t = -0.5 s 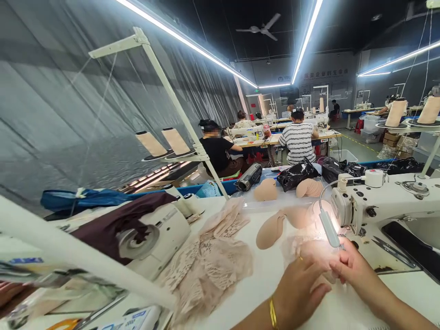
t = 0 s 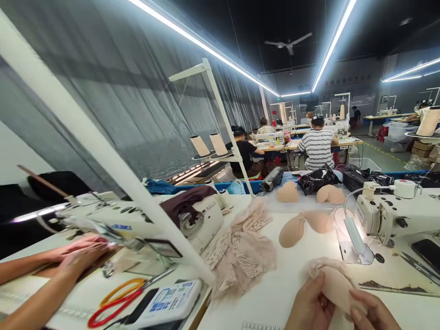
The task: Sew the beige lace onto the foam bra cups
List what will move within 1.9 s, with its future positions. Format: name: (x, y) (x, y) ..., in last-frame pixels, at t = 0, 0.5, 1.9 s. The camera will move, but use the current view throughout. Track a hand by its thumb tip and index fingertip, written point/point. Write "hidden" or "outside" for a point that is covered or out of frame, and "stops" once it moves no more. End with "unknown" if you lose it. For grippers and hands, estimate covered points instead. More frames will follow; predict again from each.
foam bra cup with beige lace: (333, 286) (333, 294) (342, 273)
left hand: (324, 275)/(334, 280) (334, 289)/(338, 272) (340, 265)/(343, 262)

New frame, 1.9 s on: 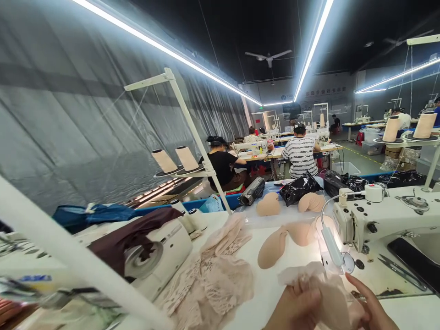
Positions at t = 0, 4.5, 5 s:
foam bra cup with beige lace: (324, 295) (341, 281) (339, 273)
left hand: (321, 286)/(327, 280) (331, 299)/(335, 287) (332, 283)/(340, 282)

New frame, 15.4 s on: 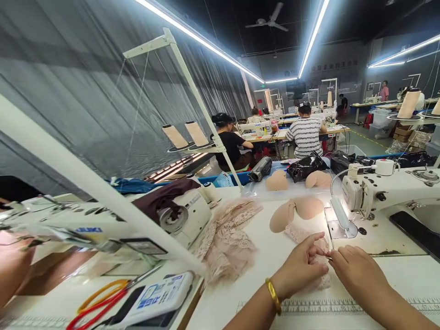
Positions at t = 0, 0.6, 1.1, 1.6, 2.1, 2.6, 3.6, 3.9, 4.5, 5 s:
beige lace piece: (309, 249) (307, 240) (308, 264) (309, 286) (316, 272) (316, 272) (303, 216) (323, 236) (310, 227) (308, 231)
beige foam bra cup: (282, 216) (282, 216) (282, 216) (282, 216) (285, 213) (321, 249) (312, 232) (327, 240) stops
metal thread snips: (329, 256) (405, 252) stops
left hand: (331, 274)/(327, 235) (294, 257)/(299, 258) (318, 280)/(308, 246) (303, 262)/(296, 270) (281, 220)/(284, 224) (317, 242)/(318, 247) (321, 253)/(312, 250) (329, 251)/(330, 252) (328, 244)/(327, 248) (328, 244)/(327, 249)
right hand: (334, 257)/(333, 266) (335, 255)/(324, 253) (317, 238)/(312, 242) (333, 261)/(339, 275) (336, 237)/(338, 251) (338, 239)/(334, 248) (337, 249)/(323, 249) (346, 244)/(338, 255) (350, 239)/(349, 252) (353, 242)/(346, 250)

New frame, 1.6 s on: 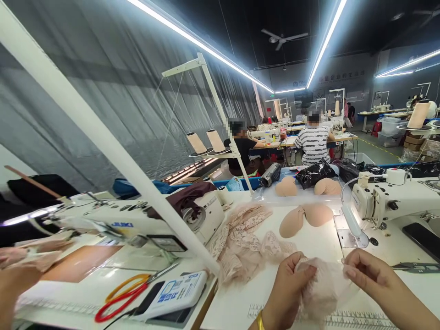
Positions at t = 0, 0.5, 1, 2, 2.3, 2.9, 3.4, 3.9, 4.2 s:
beige lace piece: (323, 286) (330, 274) (330, 274) (314, 221) (333, 242) (320, 233) (318, 237) (317, 239) (316, 240)
beige foam bra cup: (291, 222) (295, 218) (332, 255) (323, 237) (338, 248) stops
left hand: (316, 265)/(307, 274) (292, 224)/(295, 229) (328, 247)/(329, 253) (332, 259)/(323, 255) (340, 259)/(341, 260) (338, 252)/(338, 255) (339, 251)/(337, 256) (343, 250)/(348, 251) (345, 251)/(350, 252)
right hand: (345, 266)/(351, 282) (348, 244)/(350, 259) (349, 245)/(345, 255) (349, 256)/(334, 254) (358, 252)/(349, 263) (361, 248)/(360, 261) (365, 251)/(357, 259) (368, 258)/(359, 264) (370, 257)/(361, 265)

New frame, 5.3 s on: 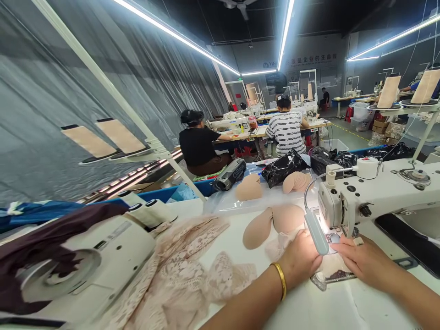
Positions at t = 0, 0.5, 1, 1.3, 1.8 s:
beige lace piece: (285, 247) (283, 247) (294, 295) (314, 319) (315, 323)
beige foam bra cup: (306, 249) (303, 246) (302, 307) (317, 329) (320, 329)
left hand: (323, 251)/(328, 253) (319, 242)/(324, 245) outside/(326, 326) (287, 298)/(294, 286) (294, 297)/(310, 291)
right hand: (345, 253)/(333, 254) (341, 253)/(335, 257) (321, 292)/(315, 262) (331, 329)/(325, 277) (334, 322)/(329, 277)

